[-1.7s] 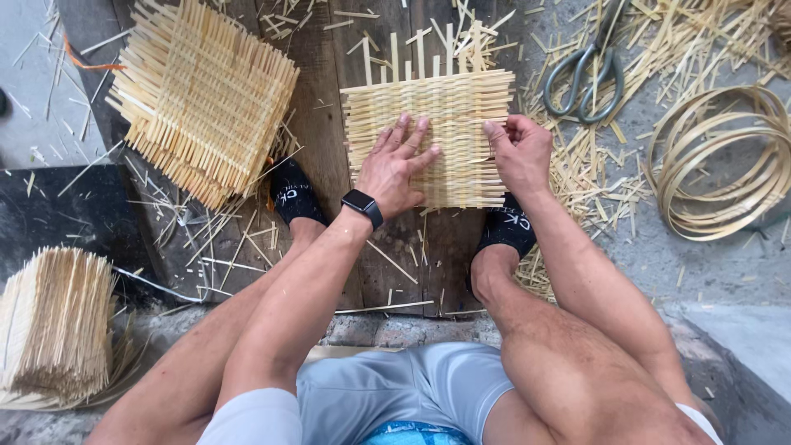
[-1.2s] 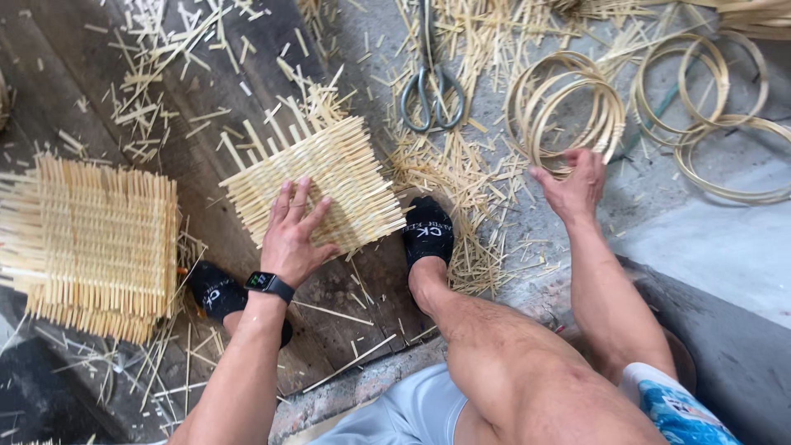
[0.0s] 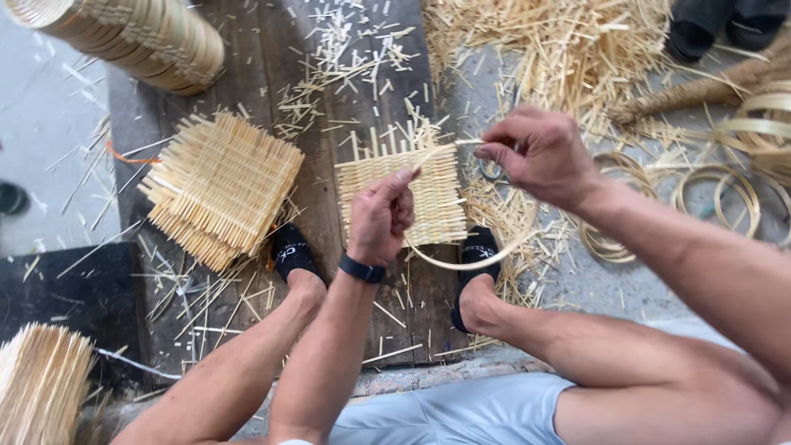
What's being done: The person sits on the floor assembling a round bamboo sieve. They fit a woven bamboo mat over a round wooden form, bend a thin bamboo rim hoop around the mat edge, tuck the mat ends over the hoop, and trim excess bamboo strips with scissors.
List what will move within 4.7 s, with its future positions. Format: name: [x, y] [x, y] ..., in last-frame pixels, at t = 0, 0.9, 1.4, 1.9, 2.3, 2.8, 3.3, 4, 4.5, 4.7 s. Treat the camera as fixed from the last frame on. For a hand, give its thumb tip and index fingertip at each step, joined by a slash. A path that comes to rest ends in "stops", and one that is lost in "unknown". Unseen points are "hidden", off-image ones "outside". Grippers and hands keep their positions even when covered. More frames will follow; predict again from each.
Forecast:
woven bamboo mat: [408, 195] [408, 195] [408, 195] [408, 195] [408, 195] [408, 195] [416, 191] [410, 206] [408, 178] [403, 190]
thin bamboo hoop: [467, 205] [398, 159] [403, 186] [406, 203] [408, 200] [410, 204] [418, 200] [413, 213] [412, 182] [403, 196]
round wooden form: hidden hidden hidden hidden hidden hidden hidden hidden [412, 182] [403, 196]
left hand: [403, 177]/[418, 178] [324, 147]/[344, 154] [345, 160]/[354, 176] [363, 207]/[357, 203] [366, 208]/[360, 203] [367, 213]/[361, 207] [402, 165]/[406, 163] [402, 165]/[404, 167] [412, 218]/[422, 207] [423, 243]/[427, 227]
right hand: [478, 149]/[483, 146] [462, 116]/[447, 138] [449, 163]/[444, 170] [446, 190]/[448, 183] [447, 183]/[448, 181] [448, 185]/[451, 180] [390, 254]/[381, 214] [421, 157]/[426, 164] [548, 167]/[557, 171] [499, 181]/[512, 178]

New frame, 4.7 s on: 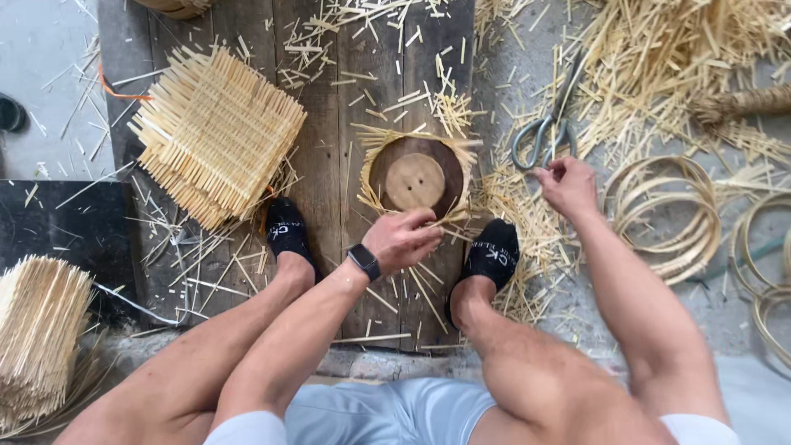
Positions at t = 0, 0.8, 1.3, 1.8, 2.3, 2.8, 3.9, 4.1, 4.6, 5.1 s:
woven bamboo mat: [417, 177] [429, 177] [424, 178] [432, 182] [426, 185] [422, 187] [425, 188] [430, 189] [427, 192] [447, 196]
thin bamboo hoop: [417, 179] [428, 185] [426, 184] [432, 187] [426, 190] [422, 190] [426, 191] [430, 191] [427, 195] [447, 199]
round wooden form: [417, 179] [430, 186] [426, 185] [431, 188] [426, 190] [422, 190] [427, 193] [431, 194] [427, 200] [445, 210]
large metal scissors: [555, 120] [520, 199] [498, 189] [493, 169] [499, 170] [499, 172] [501, 169] [486, 165] [560, 139] [565, 145]
left hand: [431, 236]/[438, 221] [450, 214]/[436, 157] [451, 209]/[428, 158] [446, 215]/[437, 164] [434, 224]/[442, 170] [445, 214]/[419, 158] [445, 227]/[444, 162] [446, 229]/[454, 171] [407, 166]/[366, 143] [436, 185]/[431, 168]
right hand: [535, 171]/[551, 168] [487, 219]/[493, 227] [501, 210]/[535, 200] [519, 180]/[536, 178] [524, 174]/[539, 178] [518, 178]/[535, 179] [522, 175]/[542, 174] [509, 177]/[533, 171] [554, 186]/[591, 158] [467, 185]/[470, 179]

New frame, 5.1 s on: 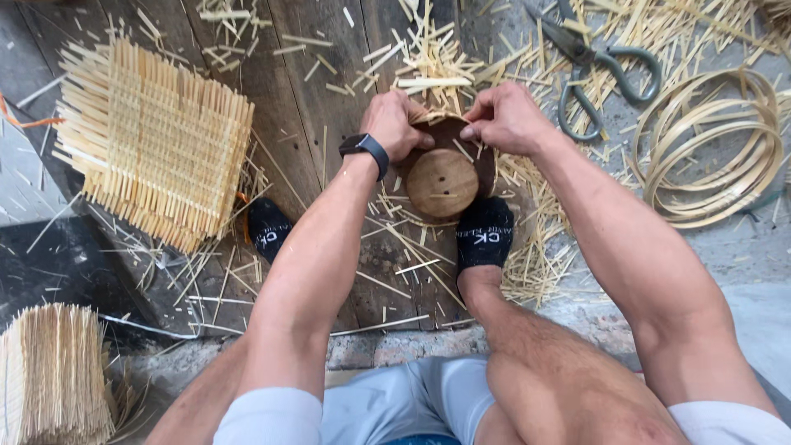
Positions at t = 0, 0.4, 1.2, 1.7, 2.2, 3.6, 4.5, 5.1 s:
woven bamboo mat: [442, 155] [439, 165] [417, 133] [414, 141] [413, 142] [434, 164] [446, 155] [396, 182]
thin bamboo hoop: [442, 158] [439, 168] [417, 134] [415, 142] [414, 143] [434, 164] [447, 155] [397, 182]
round wooden form: [442, 173] [440, 172] [419, 138] [418, 146] [417, 147] [436, 167] [459, 171] [509, 151]
large metal scissors: [587, 62] [589, 59] [498, 107] [488, 100] [498, 100] [562, 53] stops
left hand: [427, 141]/[418, 119] [472, 205]/[419, 142] [457, 168]/[422, 107] [441, 185]/[432, 116] [434, 188]/[441, 128] [389, 176]/[384, 171] [407, 201]/[393, 165] [352, 196]/[353, 202]
right hand: [465, 134]/[468, 126] [558, 108]/[615, 61] [514, 125]/[552, 109] [520, 108]/[545, 99] [536, 92]/[556, 102] [485, 167]/[487, 166] [454, 171]/[475, 138] [536, 167]/[510, 141]

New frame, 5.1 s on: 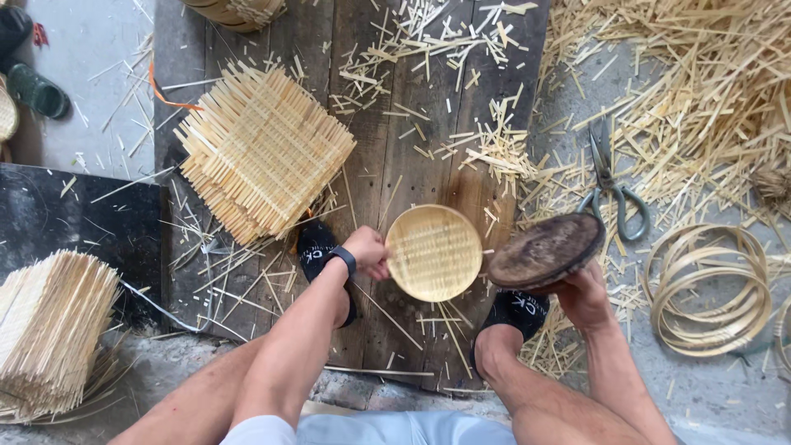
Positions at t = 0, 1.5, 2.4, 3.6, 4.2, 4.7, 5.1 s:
woven bamboo mat: [434, 252] hidden hidden hidden hidden hidden outside
thin bamboo hoop: [434, 252] hidden hidden hidden hidden hidden outside
round wooden form: [546, 251] [458, 200] [458, 200] hidden hidden hidden hidden
woven bamboo mat: [268, 145] [267, 134] [241, 117] [460, 213] [453, 211] [448, 218] [465, 219]
thin bamboo hoop: hidden hidden hidden hidden hidden [698, 319] [708, 370]
left hand: [392, 253]/[390, 258] [296, 186]/[270, 154] [194, 166]/[192, 169] [434, 243]/[455, 204] [435, 271]/[460, 237] [428, 279]/[448, 242] [483, 265]/[479, 213]
right hand: [569, 269]/[546, 244] [516, 242]/[507, 243] [523, 246]/[515, 246] [503, 229]/[508, 222] [634, 283]/[648, 284] [710, 346]/[732, 375] outside

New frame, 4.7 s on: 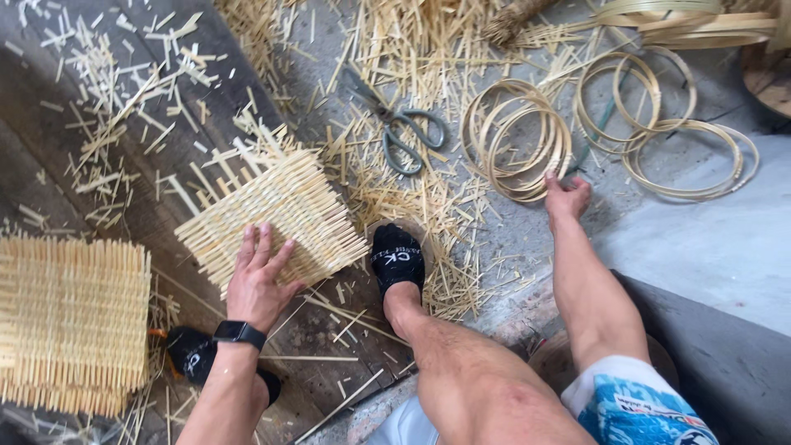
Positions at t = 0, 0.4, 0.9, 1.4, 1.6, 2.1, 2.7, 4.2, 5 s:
woven bamboo mat: [274, 222] [262, 218] [262, 218] [262, 218] [262, 218] [262, 218] [262, 218] [262, 218] [274, 199]
thin bamboo hoop: [525, 151] [534, 186] [355, 338] [361, 322] [265, 235] [297, 257] [287, 211] [291, 206] [295, 212]
left hand: [303, 284]/[293, 241] [292, 246]/[256, 207] [240, 253]/[286, 278] [239, 246]/[266, 293] [146, 252]/[200, 227] [217, 218]/[215, 246] [241, 228]/[229, 220] [252, 234]/[242, 232] [248, 175]/[254, 170]
right hand: [544, 164]/[572, 172] [577, 134]/[577, 132] [273, 303]/[286, 282] [274, 276]/[278, 267] [305, 155]/[293, 163] [298, 188]/[298, 203] [317, 178]/[314, 166] [316, 169]/[321, 165] [299, 275]/[267, 236]

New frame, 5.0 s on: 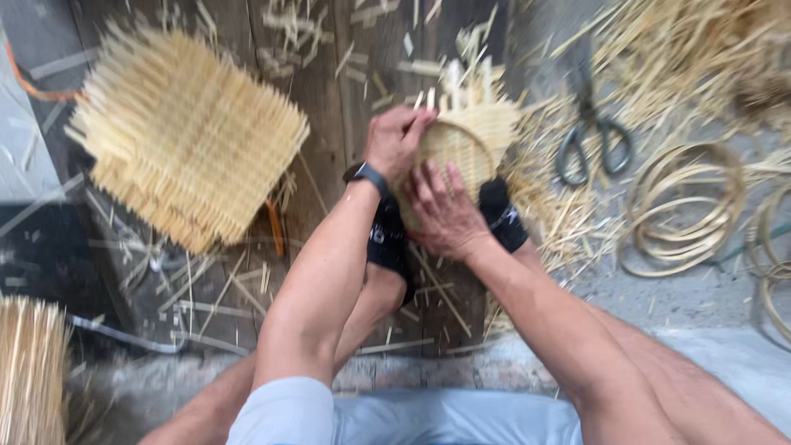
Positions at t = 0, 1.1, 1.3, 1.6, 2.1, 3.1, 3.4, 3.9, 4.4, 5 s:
round wooden form: hidden [457, 172] [431, 193] [430, 189] [437, 182] [443, 185] [439, 186] [443, 187] [436, 189] [444, 196]
large metal scissors: [588, 121] [588, 121] [588, 121] [574, 117] [584, 198] [507, 159] [517, 157] [505, 158] [508, 158] [530, 175]
woven bamboo mat: [452, 161] [463, 184] [440, 201] [437, 191] [446, 182] [447, 185] [444, 185] [447, 187] [440, 188] [447, 191]
thin bamboo hoop: [445, 176] [457, 172] [430, 196] [430, 191] [437, 182] [443, 185] [439, 186] [442, 187] [435, 189] [443, 193]
left hand: [426, 116]/[429, 112] [448, 206]/[444, 183] [413, 260]/[426, 239] [461, 208]/[413, 158] [454, 212]/[455, 148] [455, 219]/[467, 171] [440, 218]/[465, 179] [462, 214]/[445, 149] [451, 228]/[463, 169] [476, 214]/[424, 161]
right hand: [409, 233]/[405, 183] [637, 194]/[633, 191] [569, 169]/[590, 152] [559, 165]/[583, 146] [530, 221]/[531, 226] [531, 171]/[552, 165] [526, 171]/[550, 158] [526, 175]/[546, 155] [531, 161]/[548, 163] [537, 202]/[567, 176]

